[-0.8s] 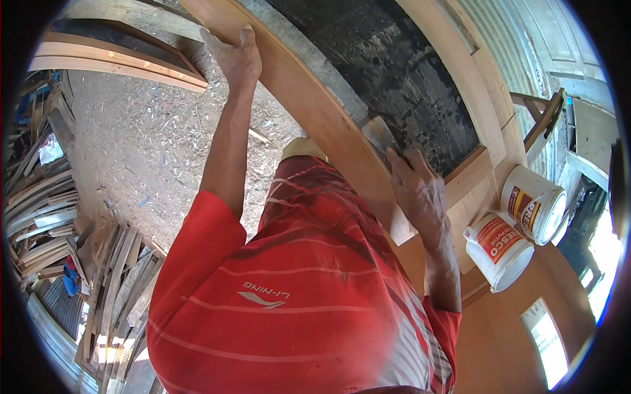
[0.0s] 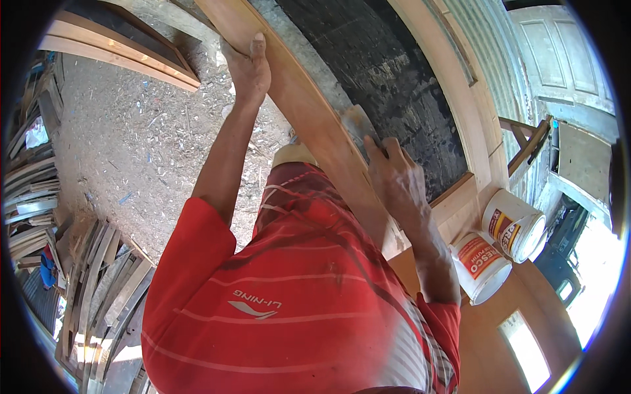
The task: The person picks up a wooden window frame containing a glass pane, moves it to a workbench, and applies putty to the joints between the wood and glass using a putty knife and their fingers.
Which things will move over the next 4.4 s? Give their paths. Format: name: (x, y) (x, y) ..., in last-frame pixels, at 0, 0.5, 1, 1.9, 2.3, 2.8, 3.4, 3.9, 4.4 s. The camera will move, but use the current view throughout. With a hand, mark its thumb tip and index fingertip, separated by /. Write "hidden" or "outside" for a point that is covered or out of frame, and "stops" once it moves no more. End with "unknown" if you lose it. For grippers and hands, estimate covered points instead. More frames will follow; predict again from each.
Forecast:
metal putty knife: (363, 128) (358, 119) (386, 166) (369, 138) (376, 144) (371, 136) (357, 124) (327, 68) (277, 2)
right hand: (383, 173)/(375, 145) (372, 157)/(364, 134) (400, 190)/(396, 175) (382, 169)/(378, 148) (391, 177)/(386, 156) (386, 171)/(381, 148) (376, 154)/(367, 127) (344, 98)/(336, 78) (297, 21)/(293, 11)

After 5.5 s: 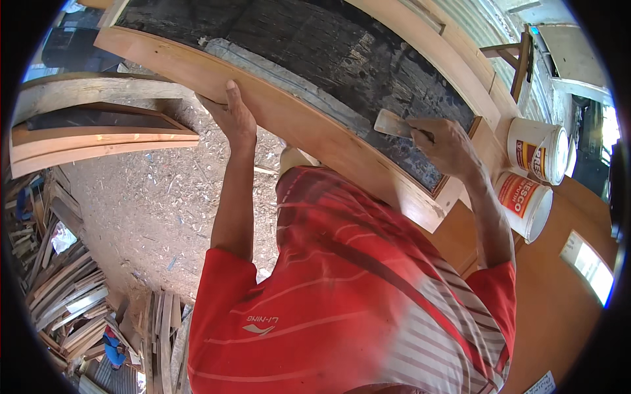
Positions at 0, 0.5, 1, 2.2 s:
metal putty knife: (396, 126) (388, 121) (359, 106) (290, 77)
left hand: (230, 80)/(200, 81) (230, 82)/(200, 85) (228, 83)/(199, 88) (180, 60)/(179, 65)
right hand: (411, 131)/(403, 124) (403, 126)/(396, 119) (386, 113)/(381, 103) (312, 83)/(301, 74)

